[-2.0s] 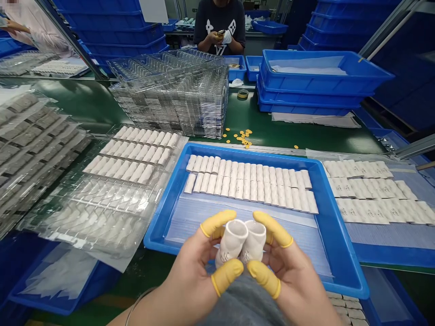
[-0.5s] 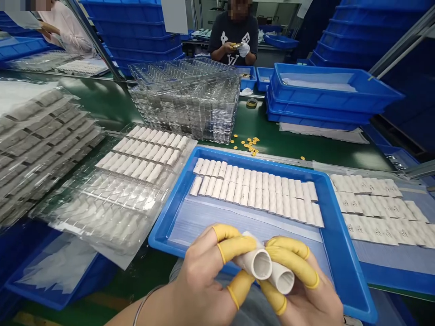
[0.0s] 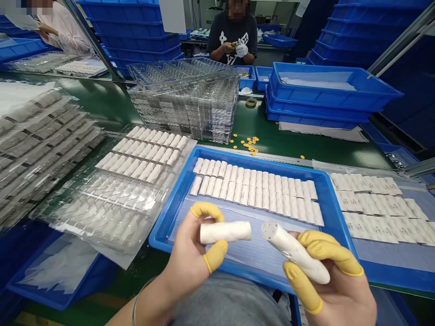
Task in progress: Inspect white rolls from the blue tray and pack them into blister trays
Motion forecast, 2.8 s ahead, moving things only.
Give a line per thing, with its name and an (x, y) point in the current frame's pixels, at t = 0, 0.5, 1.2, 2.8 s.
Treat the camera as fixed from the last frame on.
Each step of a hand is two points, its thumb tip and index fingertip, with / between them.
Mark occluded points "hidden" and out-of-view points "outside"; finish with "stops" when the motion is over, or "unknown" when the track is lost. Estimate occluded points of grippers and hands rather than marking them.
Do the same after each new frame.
white quilted roll: (226, 233) (250, 247) (250, 263) (245, 261)
white quilted roll: (296, 253) (271, 250) (270, 265) (266, 260)
left hand: (231, 248)/(220, 221) (251, 260)/(240, 214) (248, 280)/(243, 218) (245, 266)/(244, 215)
right hand: (288, 258)/(306, 257) (270, 264)/(282, 229) (284, 291)/(275, 225) (277, 277)/(272, 226)

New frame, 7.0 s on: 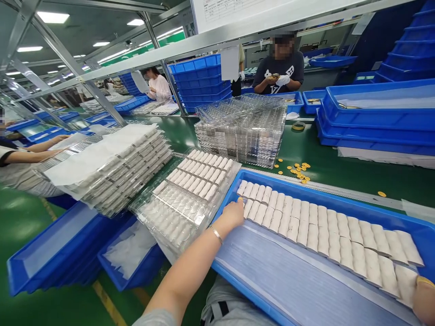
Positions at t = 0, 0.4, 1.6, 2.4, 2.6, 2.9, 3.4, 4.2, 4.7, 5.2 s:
white quilted roll: (241, 206) (258, 244) (308, 297) (321, 314) (322, 315) (318, 309) (323, 312) (317, 303) (324, 311) (324, 310)
white quilted roll: hidden hidden (331, 309) outside outside outside outside (346, 321) outside outside
left hand: (249, 216)/(246, 208) (267, 256)/(263, 225) (319, 316)/(306, 258) (316, 313)/(314, 262) (319, 322)/(315, 264) (316, 314)/(310, 258) (315, 312)/(311, 257) (306, 300)/(302, 250) (317, 317)/(312, 261) (318, 318)/(312, 263)

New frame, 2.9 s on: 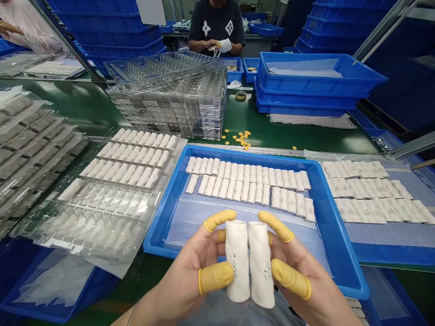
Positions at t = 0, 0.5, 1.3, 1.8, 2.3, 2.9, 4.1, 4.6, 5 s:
white quilted roll: (237, 261) (241, 262) (237, 255) (240, 262) (240, 260) (238, 255) (244, 270) (235, 236) (237, 251)
white quilted roll: (260, 264) (260, 261) (259, 257) (261, 265) (260, 265) (257, 257) (270, 272) (279, 247) (260, 257)
left hand: (234, 267)/(235, 215) (234, 265)/(236, 213) (228, 257)/(229, 210) (234, 270)/(234, 218) (235, 270)/(235, 220) (240, 271)/(235, 218) (247, 282)/(263, 258) (236, 243)/(227, 231) (237, 270)/(224, 213)
right hand: (277, 263)/(259, 216) (274, 265)/(260, 215) (275, 258)/(263, 214) (276, 261)/(263, 219) (271, 277)/(260, 219) (266, 273)/(261, 219) (261, 268)/(260, 249) (275, 254)/(294, 244) (268, 267)/(268, 222)

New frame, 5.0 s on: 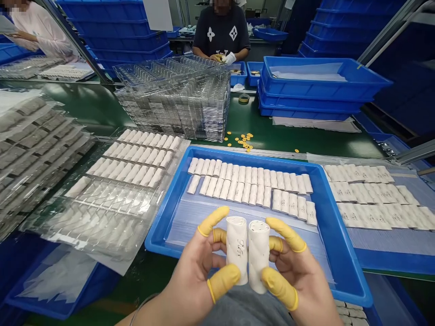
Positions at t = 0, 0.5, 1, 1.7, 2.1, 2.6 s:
white quilted roll: (237, 250) (238, 266) (236, 265) (237, 263) (239, 262) (236, 258)
white quilted roll: (258, 256) (258, 265) (256, 264) (257, 261) (258, 265) (254, 260)
left hand: (236, 268)/(224, 212) (238, 290)/(234, 221) (240, 288)/(235, 223) (231, 268)/(231, 219) (230, 257)/(234, 220) (243, 282)/(239, 225)
right hand: (266, 266)/(268, 222) (268, 281)/(260, 223) (268, 274)/(261, 223) (271, 270)/(263, 222) (273, 264)/(264, 224) (261, 271)/(260, 234)

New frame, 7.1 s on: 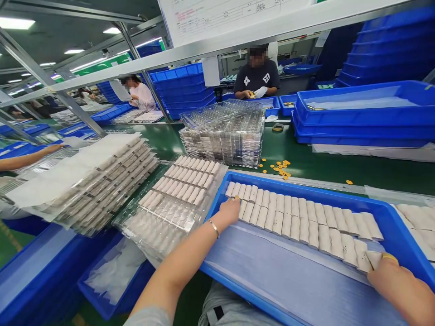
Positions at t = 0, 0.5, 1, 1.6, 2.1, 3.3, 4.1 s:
white quilted roll: (235, 206) (267, 255) (282, 295) (286, 302) (284, 304) (283, 293) (283, 296)
white quilted roll: hidden (316, 272) (317, 297) (315, 297) (316, 304) (312, 295) (311, 294)
left hand: (245, 209)/(243, 203) (277, 253)/(268, 223) (287, 293)/(286, 245) (289, 296)/(289, 247) (285, 294)/(287, 246) (287, 287)/(287, 242) (278, 281)/(277, 237)

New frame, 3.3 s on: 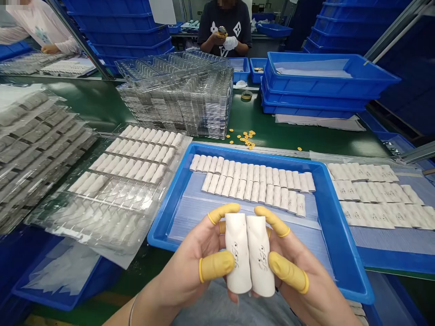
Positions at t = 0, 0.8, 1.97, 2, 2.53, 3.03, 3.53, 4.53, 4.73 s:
white quilted roll: (237, 253) (238, 254) (238, 251) (238, 250) (238, 250) (239, 257) (238, 250) (238, 240) (241, 253)
white quilted roll: (260, 255) (260, 255) (256, 250) (255, 249) (265, 254) (267, 261) (272, 300) (260, 244) (262, 250)
left hand: (236, 258)/(241, 210) (229, 251)/(232, 206) (233, 254)/(235, 208) (232, 250)/(235, 207) (241, 259)/(250, 234) (245, 266)/(257, 242) (235, 256)/(254, 237) (240, 255)/(228, 208) (239, 271)/(229, 214)
right hand: (271, 251)/(253, 211) (273, 255)/(265, 211) (267, 253)/(258, 209) (267, 250)/(258, 209) (256, 259)/(259, 234) (252, 262)/(257, 237) (271, 310)/(259, 285) (260, 260)/(267, 227) (266, 267)/(268, 222)

